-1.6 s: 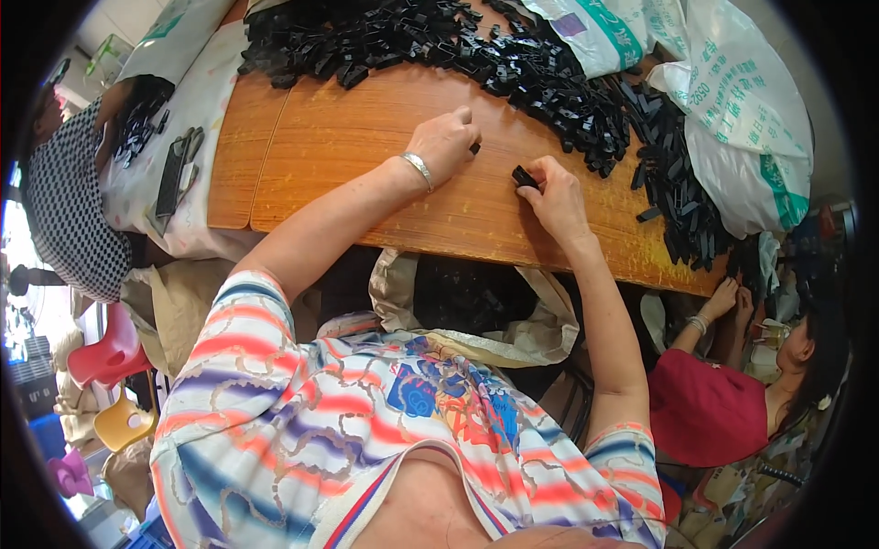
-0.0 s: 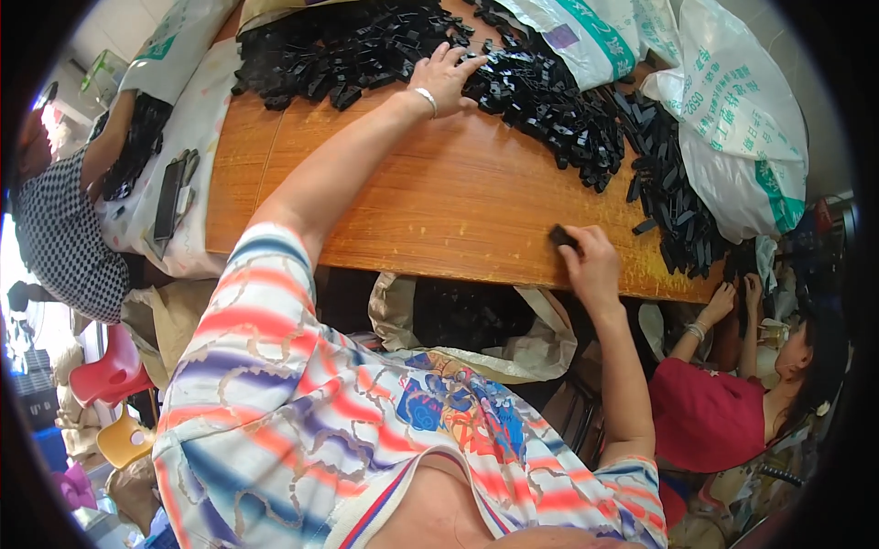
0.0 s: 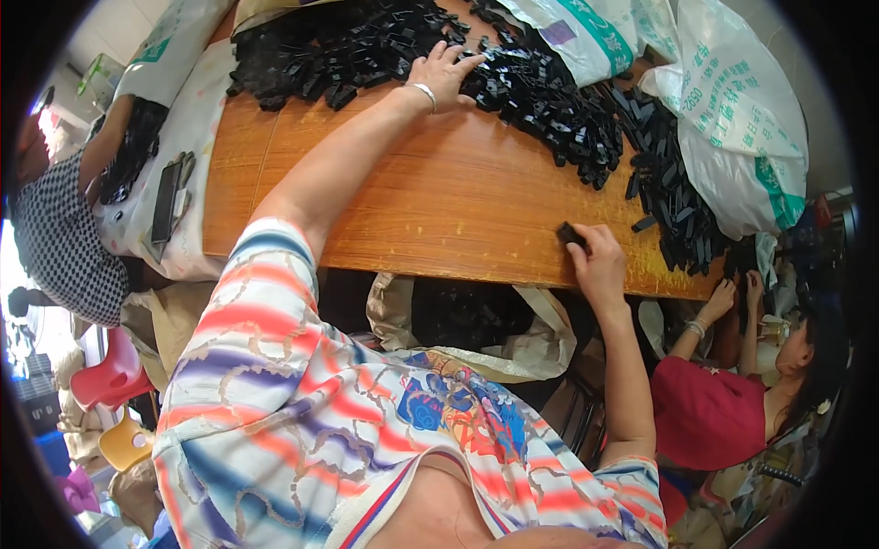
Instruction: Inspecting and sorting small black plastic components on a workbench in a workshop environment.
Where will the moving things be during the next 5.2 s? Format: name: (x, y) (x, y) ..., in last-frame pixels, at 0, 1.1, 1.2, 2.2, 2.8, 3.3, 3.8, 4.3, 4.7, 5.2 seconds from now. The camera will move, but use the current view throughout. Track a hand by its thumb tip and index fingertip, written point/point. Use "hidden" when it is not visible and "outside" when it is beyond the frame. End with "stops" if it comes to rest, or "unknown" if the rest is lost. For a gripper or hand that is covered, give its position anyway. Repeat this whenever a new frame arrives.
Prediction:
black plastic housing: hidden (449, 161) (449, 161) (440, 181) (465, 196) (445, 209) (442, 208) (448, 297) hidden hidden
black plastic insert: hidden (485, 168) (485, 168) (486, 209) (483, 209) (470, 207) hidden hidden hidden hidden
black plastic housing: hidden hidden hidden hidden (441, 168) (441, 168) (441, 168) (445, 175) (456, 187) (451, 196)
black plastic insert: hidden hidden hidden (514, 158) (514, 158) (514, 158) (514, 158) (514, 158) (513, 164) (509, 176)
left hand: (470, 100)/(482, 58) (431, 156)/(430, 127) (419, 144)/(421, 121) (446, 200)/(434, 185) (470, 212)/(461, 187) (445, 223)/(443, 196) (441, 219)/(438, 199) (441, 189)/(450, 167) (453, 187)/(453, 169) (445, 199)/(447, 177)
right hand: (568, 246)/(571, 229) (496, 217)/(499, 206) (495, 190)/(500, 180) (479, 222)/(491, 208) (478, 218)/(485, 199) (473, 218)/(475, 198) (456, 220)/(453, 203) (465, 296)/(462, 276) (520, 160)/(512, 154) (511, 178)/(513, 166)

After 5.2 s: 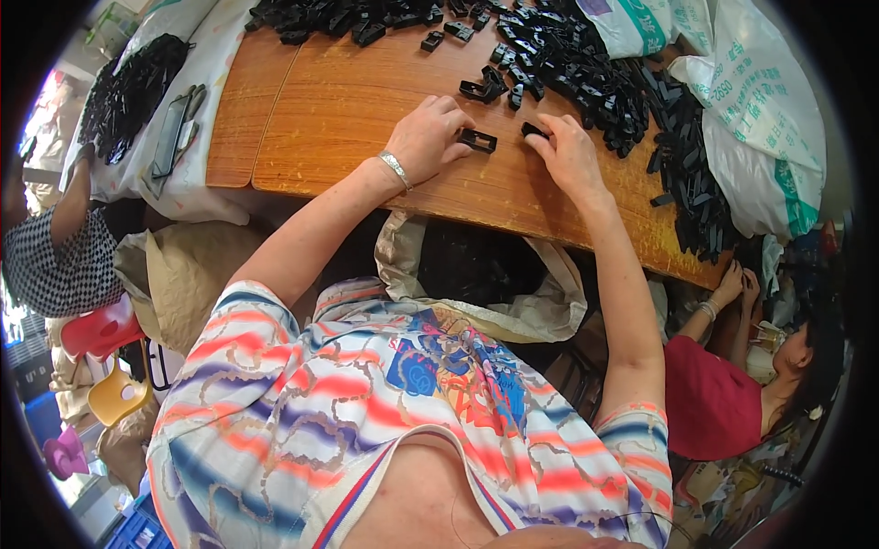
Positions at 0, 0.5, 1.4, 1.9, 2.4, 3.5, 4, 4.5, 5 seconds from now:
black plastic housing: (477, 140) (478, 138) (491, 173) stops
black plastic housing: (474, 92) (474, 92) (476, 92) (485, 125) (476, 121) (495, 152) stops
black plastic insert: hidden hidden (519, 96) (521, 121) hidden hidden hidden hidden hidden
black plastic housing: hidden hidden hidden hidden hidden (508, 76) (504, 67) (497, 82) (499, 119)
black plastic insert: hidden hidden hidden hidden hidden hidden (527, 81) (525, 91) (514, 122)
left hand: (466, 146)/(470, 124) (468, 146)/(466, 128) (477, 94)/(477, 75) (478, 130)/(482, 113) (476, 134)/(476, 114) (495, 83)/(513, 73) (506, 73)/(494, 62) (498, 88)/(489, 79) (487, 116)/(491, 97)
right hand: (535, 134)/(538, 123) (493, 144)/(490, 128) (516, 107)/(525, 96) (523, 132)/(532, 124) (494, 129)/(497, 125) (520, 81)/(527, 72) (516, 91)/(535, 86) (521, 105)/(538, 94) (513, 130)/(516, 114)

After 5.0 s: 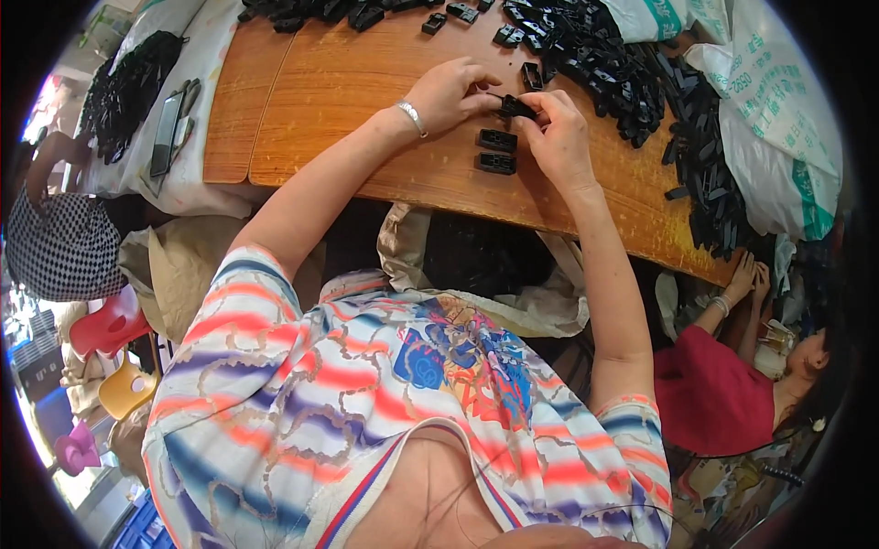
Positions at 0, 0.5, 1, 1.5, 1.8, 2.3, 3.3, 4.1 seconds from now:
black plastic housing: (504, 104) (496, 104) (496, 109) (478, 140) stops
black plastic housing: (532, 75) (532, 75) (532, 75) (528, 80) (519, 91) (510, 99) (503, 127) (503, 127)
black plastic insert: hidden hidden hidden (547, 71) (546, 95) (549, 111) hidden hidden
left hand: (492, 101)/(495, 82) (487, 110)/(489, 94) (488, 114)/(490, 96) (519, 79)/(533, 73) (512, 100)/(517, 82) (501, 104)/(500, 83) (494, 92)/(505, 75) (499, 96)/(505, 80)
right hand: (519, 117)/(523, 99) (508, 116)/(507, 97) (513, 118)/(507, 99) (544, 78)/(548, 60) (556, 98)/(553, 88) (551, 117)/(556, 103) (552, 60)/(547, 44) (529, 48)/(530, 42)

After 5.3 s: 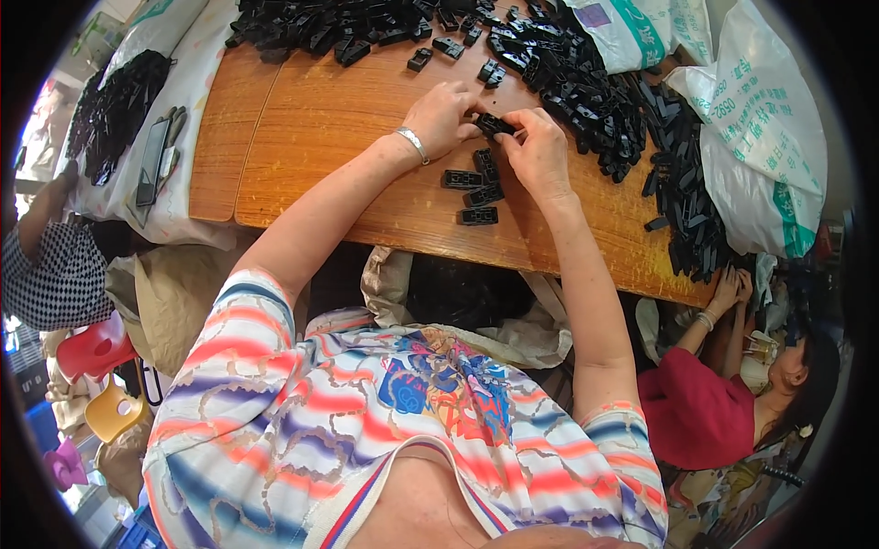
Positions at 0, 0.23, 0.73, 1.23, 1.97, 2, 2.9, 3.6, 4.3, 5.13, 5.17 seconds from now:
black plastic housing: (492, 125) (486, 126) (489, 133) (486, 150) (488, 160) (488, 160) (488, 160) (488, 160) hidden hidden hidden
black plastic housing: (419, 59) (419, 59) (419, 59) (419, 59) (461, 89) (463, 92) (472, 105) (469, 111) hidden hidden hidden
black plastic insert: hidden hidden hidden hidden (512, 108) (512, 111) (495, 126) hidden hidden hidden hidden
left hand: (474, 128)/(478, 109) (471, 128)/(473, 112) (485, 121)/(477, 112) (477, 129)/(468, 122) (455, 91)/(454, 82) (459, 97)/(459, 89) (461, 110)/(459, 94) (461, 112)/(462, 96) (445, 240)/(462, 219) (487, 111)/(504, 95) (484, 116)/(502, 99)
right hand: (500, 135)/(507, 120) (501, 137)/(500, 120) (506, 137)/(504, 125) (515, 147)/(502, 136) (499, 107)/(518, 94) (499, 112)/(521, 101) (501, 129)/(495, 114) (491, 116)/(474, 101) (503, 265)/(484, 249) (541, 118)/(547, 101) (543, 120)/(547, 103)

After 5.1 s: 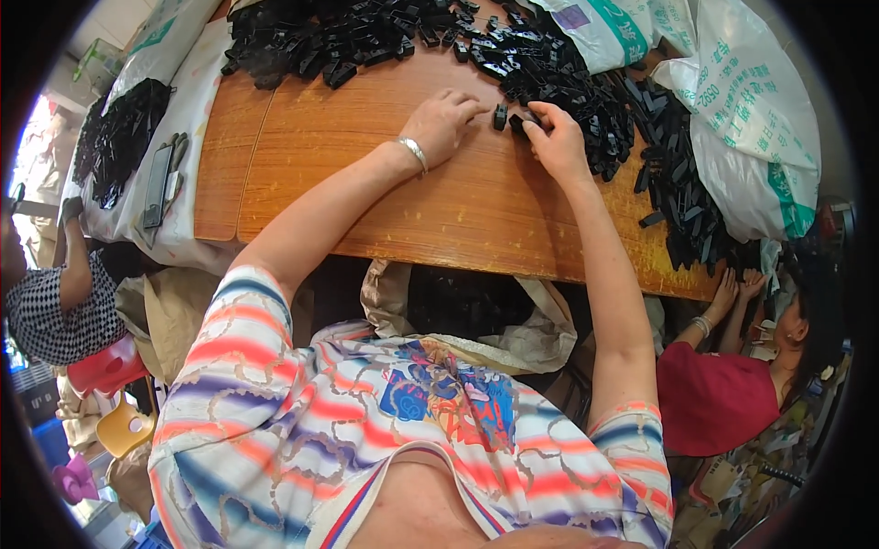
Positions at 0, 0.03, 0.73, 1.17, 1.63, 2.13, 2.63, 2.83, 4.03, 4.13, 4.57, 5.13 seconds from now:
black plastic housing: hidden hidden (476, 155) (487, 170) (482, 159) (474, 158) (485, 188) (490, 193) (492, 196) (489, 194) (495, 197) (485, 190)
black plastic insert: (519, 125) (517, 127) (523, 186) (510, 166) (496, 164) hidden hidden hidden hidden hidden hidden hidden
pile of black plastic housings: (336, 38) (336, 38) (336, 38) (336, 38) (336, 38) (336, 38) (336, 38) (331, 29) (397, 63) (387, 64) (393, 64) (376, 64)
left hand: (470, 123)/(486, 105) (468, 128)/(484, 109) (471, 150)/(471, 141) (477, 187)/(487, 159) (468, 164)/(473, 147) (469, 166)/(471, 151) (291, 72)/(285, 61) (244, 49)/(227, 42) (242, 24)/(230, 23) (224, 22)/(212, 25) (272, 10)/(259, 15) (356, 31)/(340, 17)
right hand: (525, 124)/(529, 106) (526, 125)/(529, 109) (521, 190)/(528, 175) (505, 175)/(514, 162) (490, 171)/(496, 154) (486, 174)/(485, 153) (497, 197)/(494, 176) (500, 202)/(497, 179) (502, 204)/(499, 178) (498, 203)/(496, 177) (505, 206)/(500, 180) (495, 202)/(493, 175)

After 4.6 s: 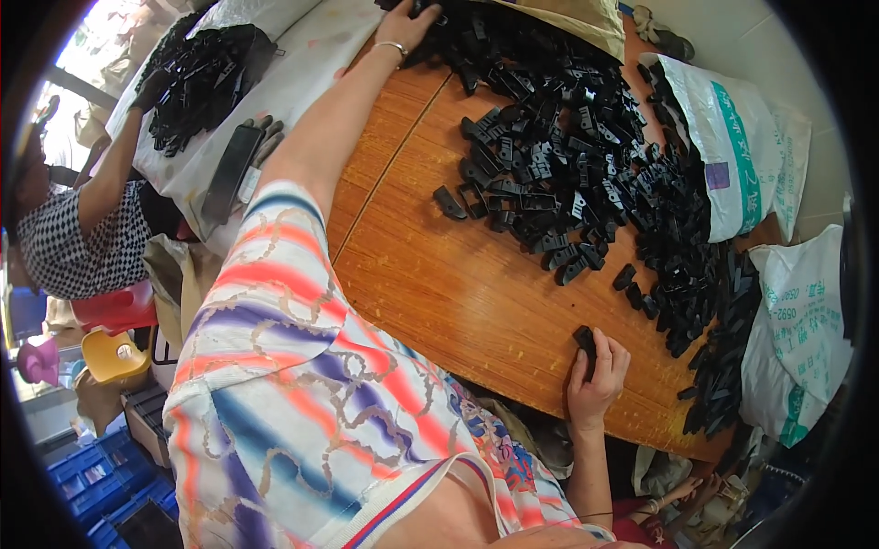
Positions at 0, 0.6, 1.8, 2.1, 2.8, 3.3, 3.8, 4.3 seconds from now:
black plastic housing: (585, 339) (580, 330) (578, 326) (582, 320) (565, 368) hidden hidden hidden
black plastic housing: hidden hidden hidden hidden (516, 304) (554, 356) (552, 349) (551, 360)
black plastic insert: hidden hidden hidden hidden (650, 389) (650, 389) (623, 335) (596, 399)
pile of black plastic housings: (547, 148) (544, 160) (542, 176) (563, 275) stops
left hand: (428, 4)/(408, 1) (523, 88)/(506, 57) (507, 57)/(491, 43) (519, 185)/(523, 159) (512, 314)/(521, 291) (554, 351)/(562, 340) (546, 355)/(543, 332) (543, 357)/(552, 346)
right hand: (588, 350)/(598, 329) (582, 342)/(594, 322) (580, 338)/(593, 320) (584, 330)/(596, 312) (558, 380)/(573, 369) (598, 356)/(605, 346) (611, 291)/(628, 274) (592, 344)/(603, 325)

